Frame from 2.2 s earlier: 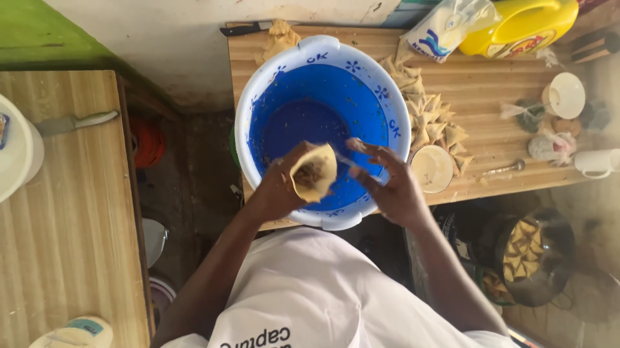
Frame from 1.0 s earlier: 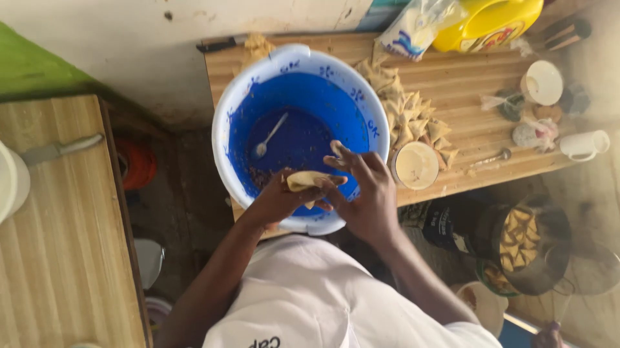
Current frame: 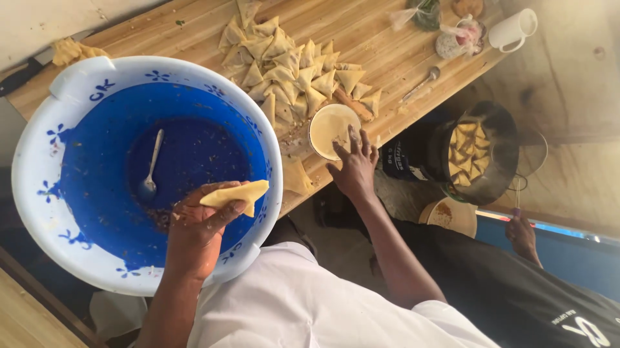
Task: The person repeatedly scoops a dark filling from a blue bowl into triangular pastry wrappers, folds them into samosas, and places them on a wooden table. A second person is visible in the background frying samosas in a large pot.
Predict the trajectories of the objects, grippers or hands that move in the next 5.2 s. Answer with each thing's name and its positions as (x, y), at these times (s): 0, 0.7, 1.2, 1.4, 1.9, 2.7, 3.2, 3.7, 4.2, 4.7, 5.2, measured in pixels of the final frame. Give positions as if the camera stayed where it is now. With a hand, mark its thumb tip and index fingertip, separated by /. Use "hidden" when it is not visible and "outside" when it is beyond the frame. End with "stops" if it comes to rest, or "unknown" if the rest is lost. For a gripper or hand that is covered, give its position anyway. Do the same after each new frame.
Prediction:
samosa pastry wrapper: (237, 195) (227, 232) (166, 253) (143, 279) (260, 223) (366, 75) hidden hidden hidden hidden hidden
samosa pastry wrapper: hidden hidden hidden hidden hidden hidden hidden (298, 172) (220, 213) (205, 205) (144, 241)
left hand: (244, 204)/(237, 182) (229, 245)/(225, 213) (174, 265)/(159, 238) (129, 277)/(113, 242) (268, 241)/(258, 222) (373, 68)/(376, 67) (377, 75)/(383, 55) (156, 288)/(144, 274) (246, 237)/(236, 191) (206, 218)/(183, 189) (197, 270)/(157, 228)
right hand: (329, 167)/(333, 145) (311, 179)/(326, 145) outside/(129, 332) (149, 336)/(178, 323) (281, 237)/(293, 202) (412, 152)/(416, 143) (350, 165)/(351, 150) (305, 185)/(295, 172) (281, 188)/(279, 173) (214, 205)/(216, 188) (132, 179)/(119, 176)

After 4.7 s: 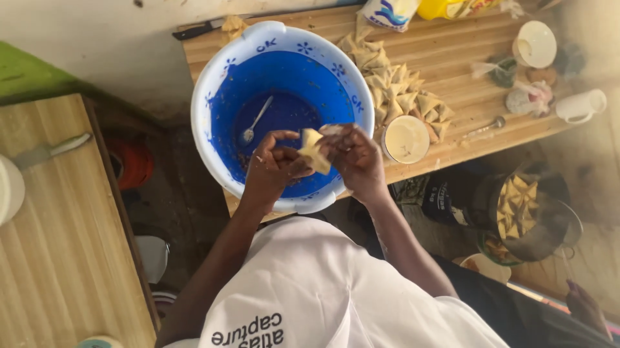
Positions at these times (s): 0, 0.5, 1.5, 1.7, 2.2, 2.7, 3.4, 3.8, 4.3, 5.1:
metal filling spoon: (258, 119) (256, 125) (266, 131) (273, 135) (295, 150) (307, 138) (302, 153) (306, 146) stops
samosa pastry wrapper: (313, 151) (255, 164) (213, 146) (215, 146) (231, 144) (285, 147) (286, 152) (245, 147) (263, 151) (308, 133)
left hand: (307, 162)/(296, 137) (281, 202)/(267, 158) (245, 154)/(227, 143) (247, 153)/(227, 141) (252, 162)/(229, 134) (306, 164)/(287, 128) (293, 163)/(292, 144) (262, 157)/(250, 135) (290, 174)/(270, 154) (326, 160)/(315, 157)
right hand: (324, 151)/(333, 137) (264, 117)/(257, 112) (268, 129)/(270, 127) (267, 135)/(266, 136) (317, 141)/(312, 145) (332, 143)/(324, 150) (330, 154)/(334, 164) (336, 136)/(336, 142) (273, 126)/(259, 104) (333, 153)/(317, 105)

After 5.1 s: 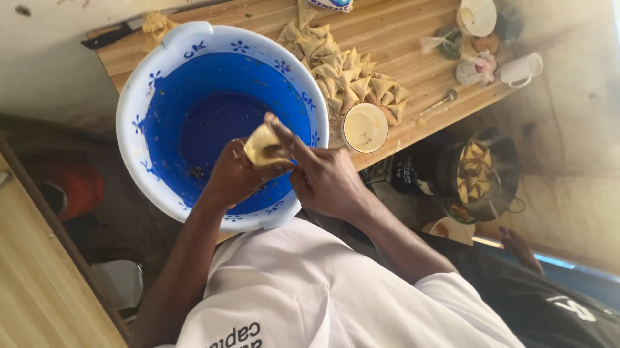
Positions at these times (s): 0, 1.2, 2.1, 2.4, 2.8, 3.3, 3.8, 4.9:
samosa pastry wrapper: (264, 145) (321, 149) (344, 168) (309, 136) (357, 137) (388, 77) hidden hidden
samosa pastry wrapper: hidden hidden hidden hidden hidden hidden (334, 156) (301, 134)
left hand: (290, 167)/(278, 165) (326, 159)/(319, 140) (349, 185)/(348, 152) (308, 141)/(303, 127) (364, 158)/(361, 127) (382, 103)/(381, 90) (376, 115)/(383, 91) (300, 147)/(289, 126)
right hand: (294, 164)/(265, 118) (375, 151)/(378, 137) (388, 189)/(397, 157) (315, 166)/(323, 161) (363, 154)/(389, 128) (379, 166)/(384, 153) (341, 166)/(340, 158) (314, 136)/(326, 128)

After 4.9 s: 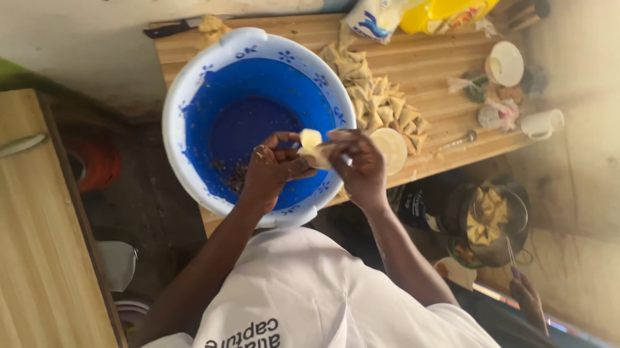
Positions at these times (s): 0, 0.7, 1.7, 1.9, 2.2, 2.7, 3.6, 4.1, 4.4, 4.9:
metal filling spoon: (285, 157) (285, 157) (291, 155) (291, 158) (316, 147) (231, 145) stops
samosa pastry wrapper: (313, 149) (248, 177) (232, 170) (250, 166) (262, 175) (280, 167) (278, 183) (313, 165) (322, 165) (324, 165)
left hand: (310, 162)/(302, 140) (277, 203)/(255, 159) (238, 192)/(239, 165) (257, 188)/(257, 156) (271, 188)/(271, 160) (297, 193)/(290, 167) (298, 205)/(299, 171) (314, 165)/(315, 156) (326, 171)/(322, 153) (334, 176)/(324, 164)
right hand: (325, 152)/(337, 147) (246, 124)/(239, 122) (312, 155)/(302, 152) (303, 168)/(292, 161) (316, 165)/(311, 144) (311, 179)/(303, 172) (286, 196)/(285, 176) (344, 164)/(358, 156) (369, 183)/(376, 163) (370, 171)/(391, 164)

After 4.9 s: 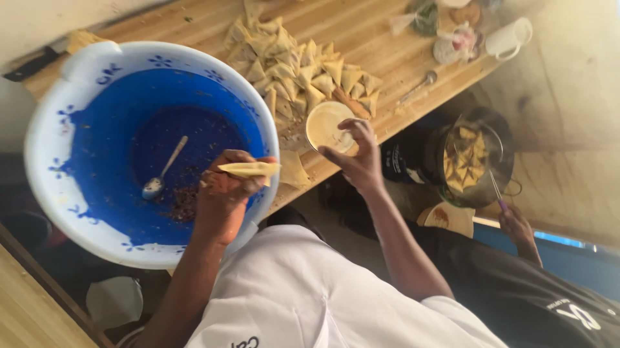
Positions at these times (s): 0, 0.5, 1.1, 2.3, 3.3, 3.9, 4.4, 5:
metal filling spoon: (166, 167) (166, 167) (166, 167) (166, 167) (166, 167) (166, 167) (166, 167) (181, 163)
samosa pastry wrapper: (252, 170) (241, 196) (279, 155) hidden hidden hidden hidden hidden
samosa pastry wrapper: hidden hidden hidden (306, 166) (245, 174) (204, 165) (185, 200) (81, 233)
left hand: (265, 179)/(253, 167) (257, 202)/(248, 168) (291, 177)/(291, 152) (181, 163)/(172, 145) (254, 191)/(241, 195) (210, 180)/(193, 160) (206, 194)/(151, 160) (134, 235)/(92, 211)
right hand: (318, 152)/(339, 137) (233, 247)/(228, 199) (288, 170)/(308, 136) (309, 167)/(300, 150) (259, 170)/(263, 143) (220, 169)/(208, 147) (183, 181)/(160, 168) (183, 146)/(178, 147)

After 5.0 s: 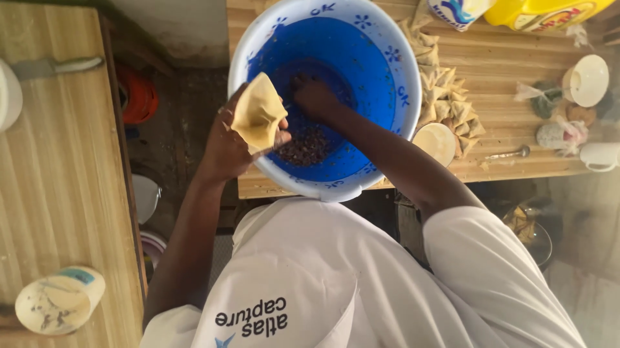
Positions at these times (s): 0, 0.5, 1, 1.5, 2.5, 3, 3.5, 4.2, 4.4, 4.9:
metal filling spoon: (292, 110) (291, 114) (301, 117) (347, 117) (299, 118) stops
samosa pastry wrapper: (259, 113) (247, 104) (248, 98) (279, 113) (324, 142) (321, 132) (333, 132) (384, 145) (379, 139) (391, 134)
left hand: (290, 139)/(276, 102) (277, 125)/(259, 97) (281, 117)/(262, 92) (296, 136)/(290, 99) (344, 175)/(337, 136) (339, 161)/(337, 144) (348, 148)/(344, 141) (383, 147)/(382, 138) (377, 143)/(378, 131) (395, 144)/(396, 126)
right hand: (304, 98)/(298, 97) (306, 107)/(301, 101) (313, 120)/(305, 114) (377, 128)/(369, 122) (359, 111)/(368, 92) (351, 157)/(337, 112) (348, 141)/(356, 124) (414, 156)/(430, 145) (416, 184)/(431, 164) (416, 165)/(440, 168)

